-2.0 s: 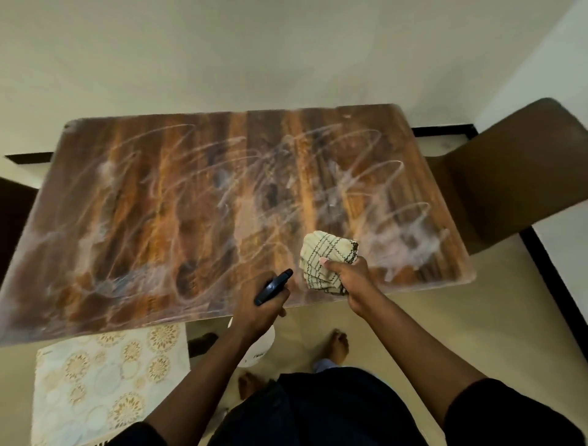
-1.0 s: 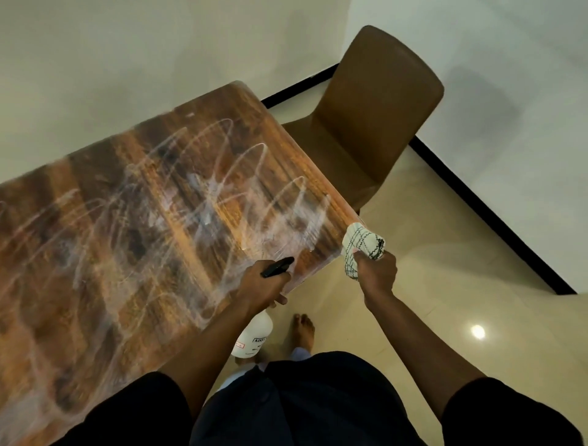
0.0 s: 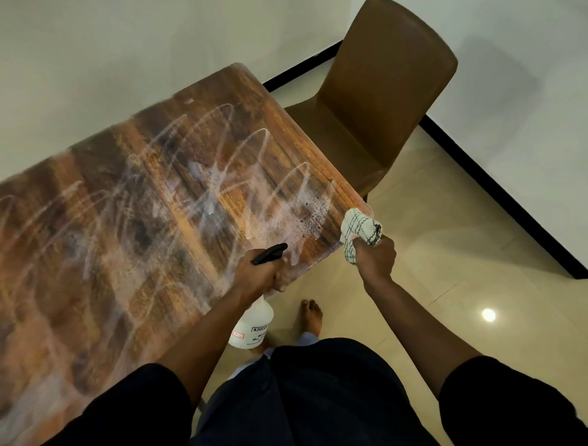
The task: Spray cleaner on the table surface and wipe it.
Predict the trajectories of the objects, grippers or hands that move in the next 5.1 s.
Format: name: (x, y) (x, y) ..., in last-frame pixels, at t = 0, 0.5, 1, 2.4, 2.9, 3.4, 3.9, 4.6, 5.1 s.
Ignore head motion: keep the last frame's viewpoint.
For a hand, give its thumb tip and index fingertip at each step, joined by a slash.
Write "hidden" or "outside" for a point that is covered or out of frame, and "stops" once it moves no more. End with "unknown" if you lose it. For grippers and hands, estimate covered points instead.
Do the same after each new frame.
white spray bottle with black nozzle: (254, 310) (236, 336) (225, 358) (239, 346) (244, 335) (249, 323) (258, 304) (243, 300) (237, 313)
checkered cleaning cloth: (359, 232) (349, 233) (337, 231) (293, 245) (341, 217) (314, 251) (353, 216) (285, 216) (335, 193)
left hand: (280, 264)/(285, 258) (263, 287)/(265, 277) (248, 308)/(251, 297) (258, 293)/(255, 272) (264, 289)/(267, 269) (274, 278)/(274, 266) (287, 262)/(288, 260) (262, 253)/(263, 239) (253, 267)/(248, 243)
right hand: (354, 235)/(362, 236) (345, 238)/(352, 236) (335, 237)/(344, 236) (276, 275)/(274, 244) (329, 242)/(328, 217) (305, 276)/(300, 249) (343, 238)/(345, 212) (281, 239)/(270, 214) (330, 214)/(327, 189)

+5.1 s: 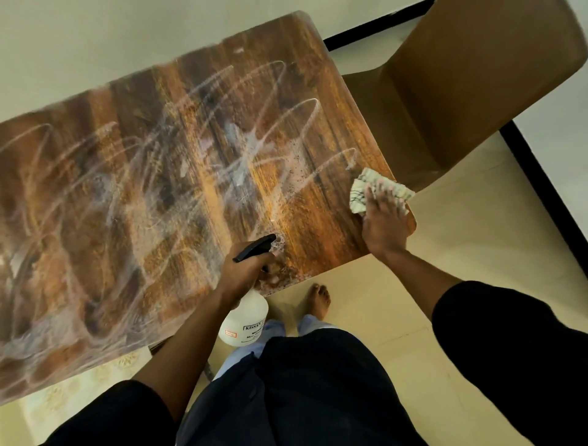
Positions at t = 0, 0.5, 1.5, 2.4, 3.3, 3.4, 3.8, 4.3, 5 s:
white spray bottle with black nozzle: (245, 303) (210, 330) (130, 386) (137, 371) (209, 310) (218, 302) (258, 273) (288, 246) (273, 206)
checkered cleaning cloth: (379, 192) (304, 254) (215, 302) (285, 245) (335, 189) (339, 187) (330, 230) (368, 180) (360, 165)
left hand: (271, 258)/(272, 231) (239, 282)/(241, 258) (153, 331)/(152, 314) (164, 318)/(167, 313) (231, 259)/(232, 250) (242, 252)/(242, 241) (284, 228)/(286, 221) (311, 203)/(314, 189) (290, 158)/(287, 143)
right hand: (367, 214)/(371, 186) (297, 279)/(292, 249) (218, 327)/(200, 300) (275, 267)/(278, 238) (327, 212)/(325, 185) (330, 209)/(328, 184) (336, 257)/(322, 229) (366, 204)/(356, 179) (357, 189)/(350, 166)

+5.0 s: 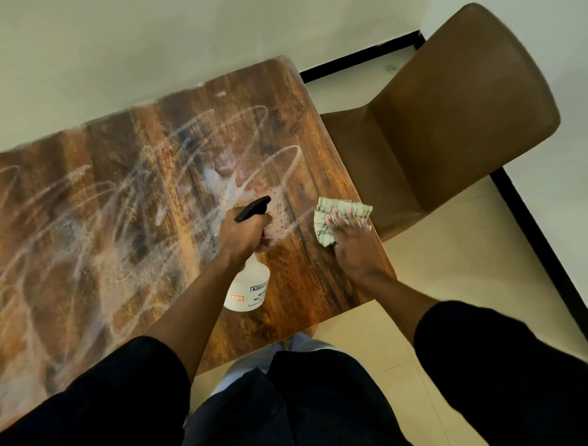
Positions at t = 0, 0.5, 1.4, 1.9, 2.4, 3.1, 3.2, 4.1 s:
white spray bottle with black nozzle: (249, 268) (229, 284) (242, 269) (248, 259) (253, 267) (272, 254) (276, 254) (267, 235)
checkered cleaning cloth: (341, 219) (345, 257) (321, 221) (298, 179) (297, 236) (332, 175) (342, 189) (313, 126)
left hand: (267, 219)/(265, 201) (252, 236)/(250, 221) (255, 224)/(258, 207) (257, 215)/(257, 197) (261, 222)/(263, 202) (285, 210)/(286, 197) (289, 212)/(291, 202) (272, 196)/(272, 187)
right hand: (337, 243)/(331, 218) (336, 281)/(337, 255) (316, 247)/(310, 213) (291, 202)/(283, 177) (300, 260)/(284, 232) (325, 199)/(321, 168) (335, 214)/(332, 182) (306, 146)/(304, 118)

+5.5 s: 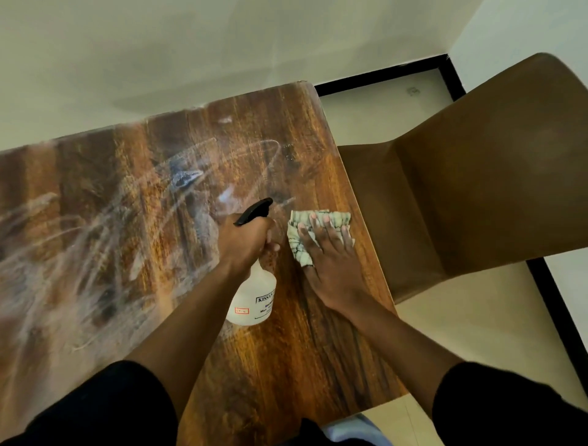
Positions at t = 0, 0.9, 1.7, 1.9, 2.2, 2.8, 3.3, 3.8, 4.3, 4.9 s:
white spray bottle with black nozzle: (252, 277) (241, 282) (239, 273) (243, 263) (250, 252) (253, 243) (246, 212) (234, 183) (224, 167) (206, 178)
checkered cleaning cloth: (319, 234) (294, 212) (272, 175) (297, 217) (310, 168) (338, 201) (313, 116) (315, 145) (298, 83) (283, 92)
left hand: (269, 230)/(275, 220) (255, 229)/(258, 228) (250, 220)/(250, 193) (257, 214)/(268, 205) (265, 200)/(257, 180) (272, 191)/(273, 181) (261, 161)/(262, 151) (250, 132)/(244, 126) (236, 116)/(240, 109) (221, 127)/(218, 113)
right hand: (308, 263)/(306, 226) (286, 242)/(281, 211) (263, 203)/(257, 176) (294, 248)/(285, 216) (301, 191)/(301, 163) (329, 227)/(329, 194) (302, 137)/(306, 109) (300, 169)/(306, 139) (283, 100)/(289, 76) (275, 112)/(275, 83)

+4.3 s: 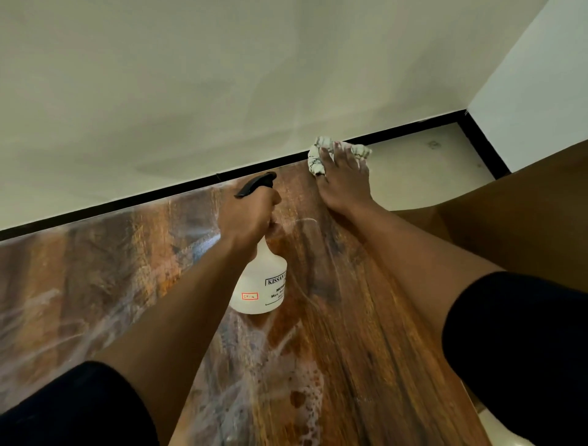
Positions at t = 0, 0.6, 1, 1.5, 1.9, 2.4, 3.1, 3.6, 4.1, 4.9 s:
white spray bottle with black nozzle: (258, 259) (236, 275) (225, 289) (201, 306) (190, 334) (142, 332) (116, 321) (130, 314) (95, 351) (67, 397)
checkered cleaning cloth: (337, 156) (322, 166) (315, 176) (261, 203) (305, 193) (198, 223) (209, 191) (244, 189) (197, 217) (207, 236)
left hand: (274, 201)/(278, 192) (256, 214)/(253, 197) (241, 226)/(234, 214) (217, 240)/(209, 215) (202, 265)/(198, 231) (156, 262)/(159, 238) (133, 255)/(133, 251) (148, 249)/(152, 247) (107, 279)/(112, 259) (70, 321)/(69, 278)
right hand: (320, 175)/(325, 148) (312, 188)/(312, 157) (295, 199)/(302, 166) (256, 231)/(250, 197) (287, 215)/(292, 184) (181, 258)/(178, 225) (192, 214)/(196, 181) (236, 211)/(234, 179) (183, 244)/(186, 211) (192, 264)/(197, 227)

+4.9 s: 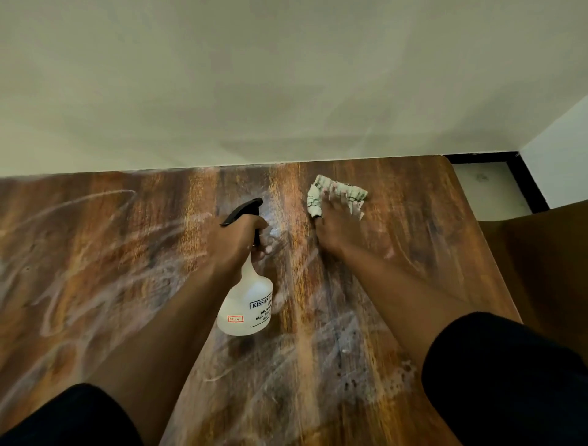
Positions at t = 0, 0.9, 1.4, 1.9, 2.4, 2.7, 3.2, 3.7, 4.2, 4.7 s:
white spray bottle with black nozzle: (245, 282) (213, 276) (164, 272) (131, 278) (104, 291) (96, 299) (94, 326) (82, 348) (51, 340) (31, 307)
checkered cleaning cloth: (335, 196) (312, 165) (211, 178) (268, 173) (204, 202) (180, 212) (226, 214) (143, 268) (184, 211) (175, 184)
left hand: (261, 226)/(257, 198) (223, 218)/(218, 192) (176, 218)/(178, 220) (139, 220)/(140, 195) (115, 232)/(115, 218) (108, 240)/(105, 220) (106, 261)/(106, 251) (94, 277)/(99, 264) (63, 271)/(61, 247) (43, 244)/(53, 241)
right hand: (319, 216)/(327, 189) (297, 179)/(303, 157) (200, 199)/(199, 173) (251, 190)/(259, 166) (200, 224)/(199, 198) (164, 241)/(170, 211) (219, 238)/(219, 210) (128, 308)/(130, 280) (164, 234)/(175, 206) (166, 204)/(171, 180)

